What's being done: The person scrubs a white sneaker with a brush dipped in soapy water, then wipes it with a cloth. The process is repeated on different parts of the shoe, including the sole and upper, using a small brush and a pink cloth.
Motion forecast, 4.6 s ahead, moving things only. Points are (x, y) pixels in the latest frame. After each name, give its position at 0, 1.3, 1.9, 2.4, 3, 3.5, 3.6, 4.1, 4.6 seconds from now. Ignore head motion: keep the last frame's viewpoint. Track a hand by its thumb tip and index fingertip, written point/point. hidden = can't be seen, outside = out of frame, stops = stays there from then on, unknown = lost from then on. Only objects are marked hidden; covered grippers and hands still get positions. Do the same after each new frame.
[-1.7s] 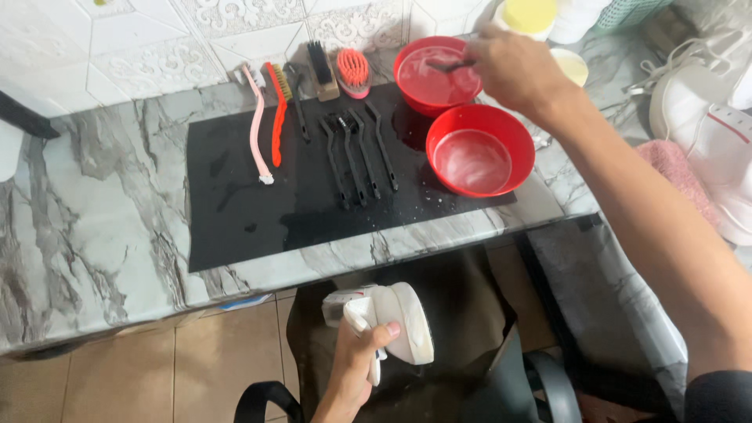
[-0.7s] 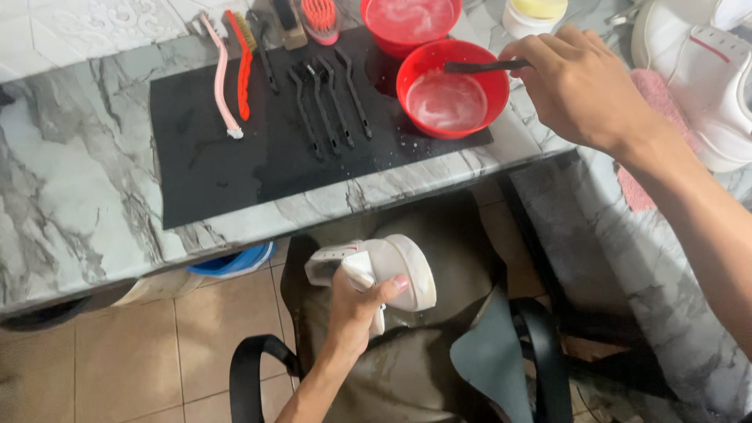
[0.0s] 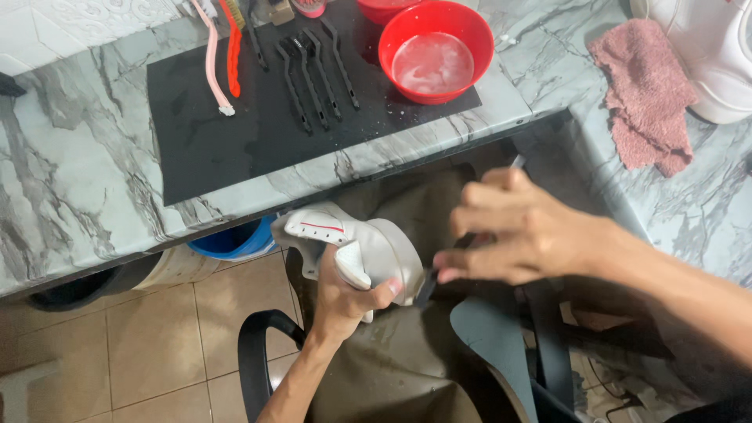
small black brush: (463, 242) (452, 256) (455, 246) (451, 254) (458, 228) (452, 243) (447, 263) (448, 259) (456, 243)
left hand: (397, 289)/(383, 271) (404, 282)/(388, 269) (398, 287)/(388, 282) (390, 286)/(376, 264) (379, 275)/(373, 267) (380, 283)/(370, 262) (388, 288)/(373, 263) (373, 274)/(360, 253) (374, 278)/(359, 257)
right hand: (443, 290)/(454, 274) (422, 282)/(461, 281) (424, 276)/(455, 264) (422, 294)/(433, 276) (421, 267)/(436, 248) (419, 274)/(443, 266) (415, 293)/(439, 287) (410, 285)/(435, 284) (419, 276)/(445, 270)

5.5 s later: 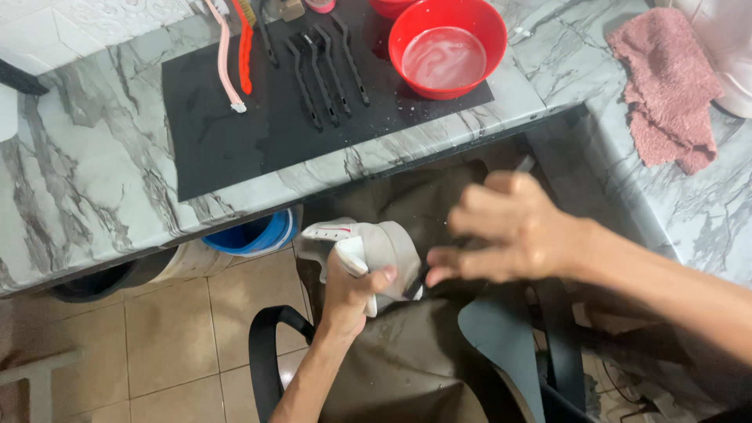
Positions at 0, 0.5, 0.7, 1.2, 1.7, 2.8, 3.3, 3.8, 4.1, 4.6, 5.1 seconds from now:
white sneaker: (362, 254) (362, 255) (360, 255) (357, 253) (360, 252) (363, 254) (364, 253) (362, 253) (361, 256) (356, 255) (345, 248)
small black brush: (458, 248) (447, 272) (470, 210) (463, 229) (461, 234) (454, 243) (458, 246) (452, 258) (451, 269) outside outside
left hand: (401, 277)/(385, 258) (401, 281)/(386, 259) (395, 276)/(380, 257) (388, 280)/(378, 258) (384, 290)/(375, 257) (401, 313)/(385, 247) (401, 311)/(383, 251) (398, 317)/(385, 259) (392, 313)/(379, 258) (380, 281)/(380, 262) (369, 273)/(368, 246)
right hand: (424, 282)/(447, 267) (416, 306)/(446, 295) (427, 239)/(460, 230) (428, 260)/(459, 253) (423, 277)/(449, 260) (428, 295)/(441, 278) (435, 300)/(443, 282) (429, 315)/(439, 294) (429, 322)/(441, 301) (522, 0)/outside outside

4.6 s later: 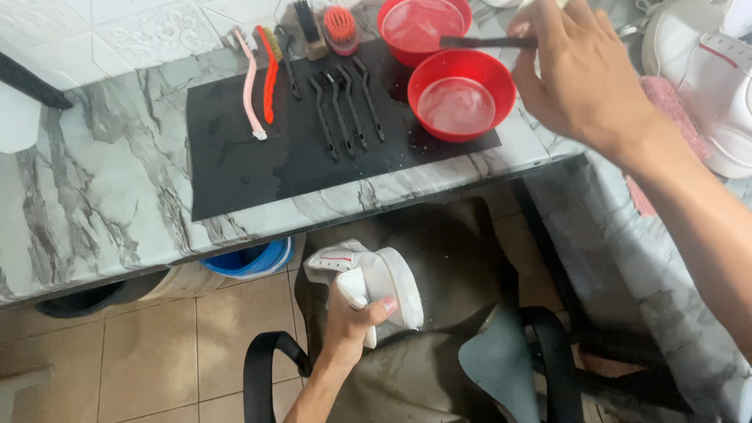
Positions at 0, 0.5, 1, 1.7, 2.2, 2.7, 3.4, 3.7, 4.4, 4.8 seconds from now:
white sneaker: (368, 282) (358, 275) (351, 275) (364, 283) (365, 279) (363, 280) (365, 280) (368, 279) (364, 283) (360, 281)
small black brush: (503, 42) outside (491, 73) (456, 261) (471, 240) (459, 255) (459, 266) (459, 271) (499, 84) (496, 89)
left hand: (391, 310)/(391, 290) (380, 301)/(379, 274) (373, 291)/(370, 289) (398, 303)/(387, 292) (395, 298)/(383, 295) (395, 298)/(385, 298) (392, 303)/(383, 297) (392, 305)/(384, 297) (386, 308)/(379, 294) (388, 308)/(363, 288)
right hand: (537, 63)/(524, 38) (457, 2)/outside (506, 83)/(495, 72) (435, 297)/(451, 266) (439, 271)/(471, 246) (431, 287)/(457, 258) (429, 300)/(457, 269) (431, 306)/(457, 275) (529, 95)/(516, 81) (519, 100)/(497, 86)

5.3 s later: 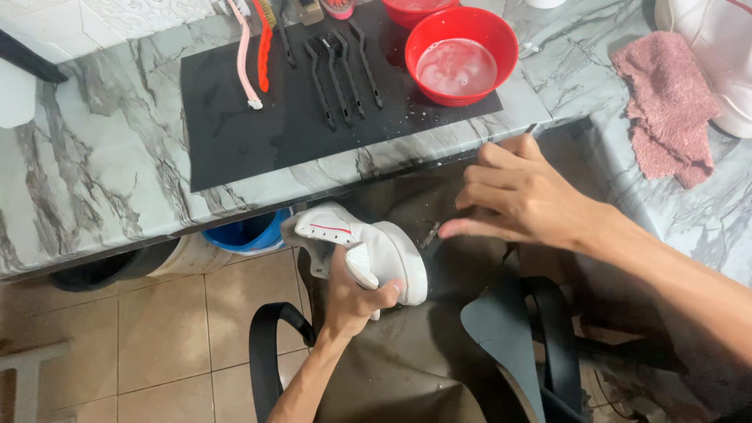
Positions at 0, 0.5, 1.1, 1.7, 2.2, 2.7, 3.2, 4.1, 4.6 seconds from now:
small black brush: (472, 204) (463, 217) (446, 264) (461, 209) (454, 253) (450, 264) (460, 237) (492, 33) (479, 126)
left hand: (399, 291)/(378, 262) (400, 297)/(379, 253) (405, 295)/(383, 245) (404, 289)/(382, 249) (392, 285)/(376, 248) (385, 288)/(371, 248) (380, 294)/(368, 255) (360, 250)/(360, 232) (377, 236)/(379, 235)
right hand: (443, 244)/(467, 213) (439, 250)/(464, 226) (421, 311)/(446, 281) (430, 234)/(463, 213) (420, 288)/(448, 264) (418, 300)/(450, 279) (429, 271)/(460, 243) (513, 42)/(498, 33) (462, 173)/(459, 165)

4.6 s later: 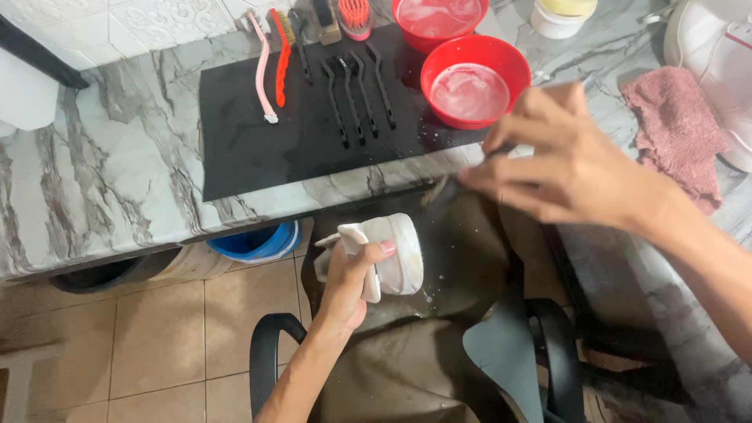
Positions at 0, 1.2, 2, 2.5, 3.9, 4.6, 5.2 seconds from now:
white sneaker: (378, 255) (400, 250) (395, 246) (377, 246) (385, 254) stops
small black brush: (496, 153) (471, 309) (471, 309) (516, 79) (482, 228) (488, 200) (481, 188)
left hand: (388, 254)/(390, 252) (292, 234)/(383, 228) (403, 271)/(397, 247) (383, 268)/(355, 257) (404, 229)/(421, 222) (401, 233)/(420, 226) (388, 231)/(411, 223)
right hand: (478, 197)/(475, 189) (453, 309)/(418, 225) (433, 288)/(419, 209) (519, 106)/(516, 88) (457, 256)/(463, 252) (468, 243)/(459, 228) (464, 237)/(451, 227)

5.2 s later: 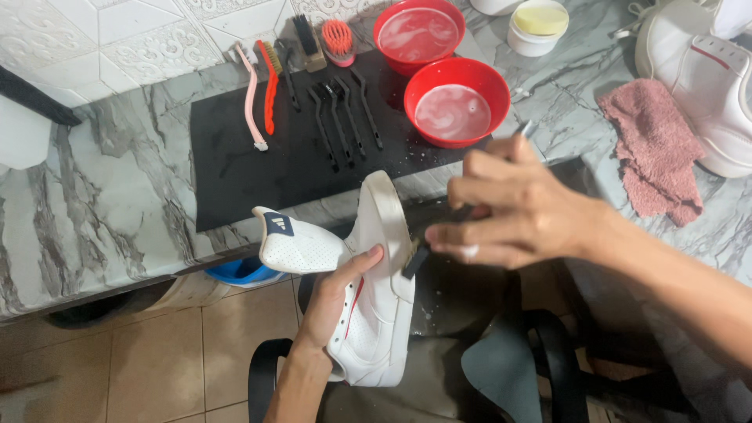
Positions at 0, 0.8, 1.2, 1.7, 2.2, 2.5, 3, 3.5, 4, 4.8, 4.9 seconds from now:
white sneaker: (371, 280) (351, 279) (338, 265) (363, 279) (374, 284) (376, 289) (381, 292) (379, 292) (374, 293) (366, 291) (361, 287)
small black brush: (461, 214) (487, 57) (483, 90) (454, 207) (457, 231) (464, 211) (463, 207) (454, 217) (451, 207) (450, 246) (447, 171)
left hand: (377, 255)/(400, 244) (397, 382)/(327, 322) (342, 264)/(347, 243) (362, 239)/(390, 232) (374, 246)/(393, 236) (380, 251)/(399, 240) (388, 258)/(410, 250) (384, 257)/(404, 241) (377, 258)/(400, 241) (365, 253)/(391, 241) (357, 250)/(379, 236)
right hand: (449, 260)/(436, 250) (492, 79)/(477, 68) (506, 105)/(477, 93) (433, 251)/(432, 235) (434, 277)/(442, 260) (431, 274)/(442, 259) (431, 264)/(437, 247) (423, 268)/(431, 251) (423, 254)/(423, 231) (415, 286)/(425, 260) (418, 204)/(426, 182)

